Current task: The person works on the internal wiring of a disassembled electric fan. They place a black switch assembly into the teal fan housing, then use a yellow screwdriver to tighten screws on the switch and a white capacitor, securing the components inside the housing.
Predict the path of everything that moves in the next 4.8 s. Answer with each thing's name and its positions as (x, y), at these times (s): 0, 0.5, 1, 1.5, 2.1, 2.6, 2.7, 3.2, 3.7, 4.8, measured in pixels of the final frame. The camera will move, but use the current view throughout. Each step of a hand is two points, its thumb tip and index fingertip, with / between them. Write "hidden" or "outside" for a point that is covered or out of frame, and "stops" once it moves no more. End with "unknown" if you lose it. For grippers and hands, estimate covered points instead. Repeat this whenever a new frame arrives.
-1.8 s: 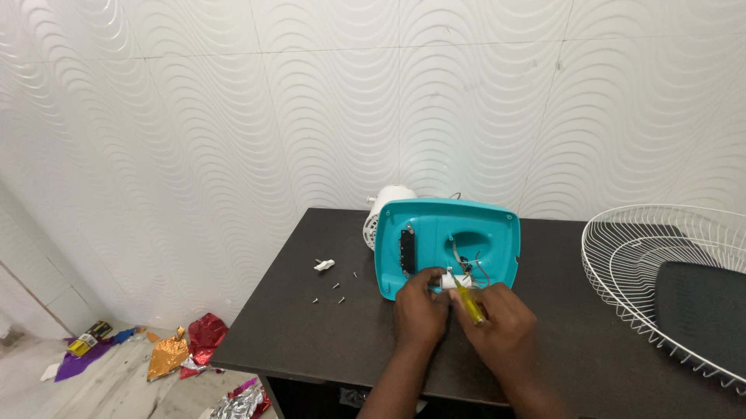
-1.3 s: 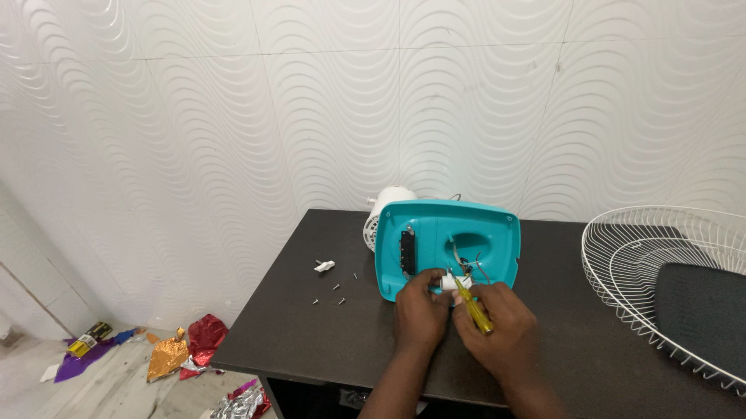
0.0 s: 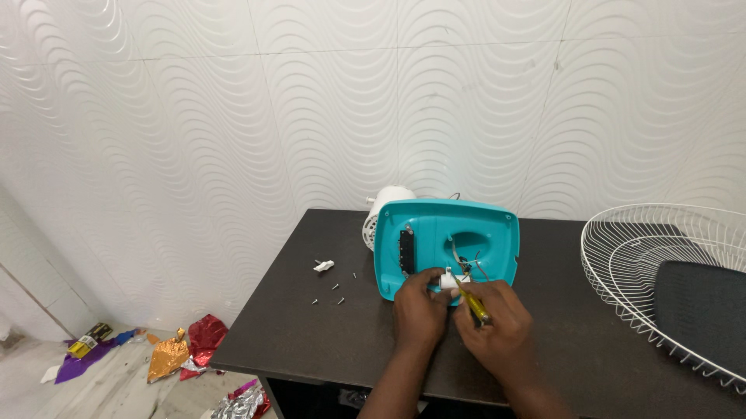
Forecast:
white cylindrical capacitor: (453, 280) (452, 281) (452, 282) (452, 281) (453, 280) (454, 281) (454, 280) (453, 280) (452, 280) (468, 272)
right hand: (462, 302)/(465, 284) (457, 299)/(464, 286) (466, 294)/(476, 294) (461, 302)/(468, 288) (455, 297)/(475, 305) (461, 300)/(470, 286) (460, 300)/(468, 286) (454, 292)/(480, 311) (465, 301)/(468, 278) (458, 298)/(471, 284)

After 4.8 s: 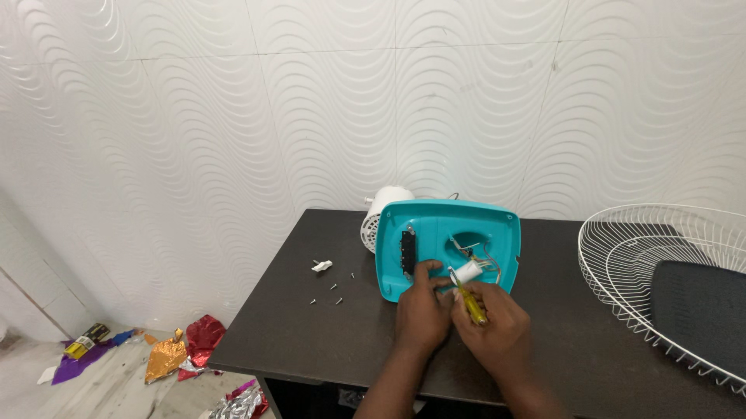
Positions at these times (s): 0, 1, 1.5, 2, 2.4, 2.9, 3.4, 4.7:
left hand: (453, 293)/(437, 265) (461, 297)/(445, 254) (461, 297)/(446, 257) (461, 297)/(448, 261) stops
right hand: (456, 298)/(469, 284) (456, 294)/(474, 301) (447, 299)/(460, 286) (455, 299)/(475, 309) (456, 291)/(474, 315) (459, 298)/(469, 290) (460, 300)/(469, 283) (454, 294)/(469, 297)

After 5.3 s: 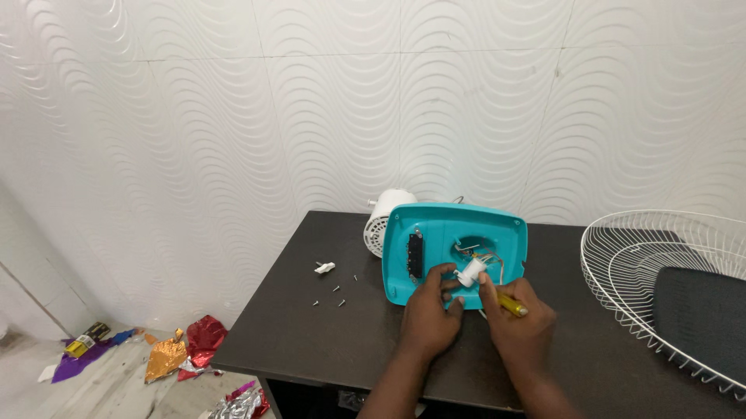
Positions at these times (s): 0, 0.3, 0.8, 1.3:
left hand: (462, 301)/(452, 265) (456, 295)/(449, 268) (437, 279)/(432, 267) (442, 279)/(437, 268)
right hand: (480, 280)/(498, 298) (482, 278)/(493, 287) (495, 275)/(496, 297) (490, 277)/(494, 296)

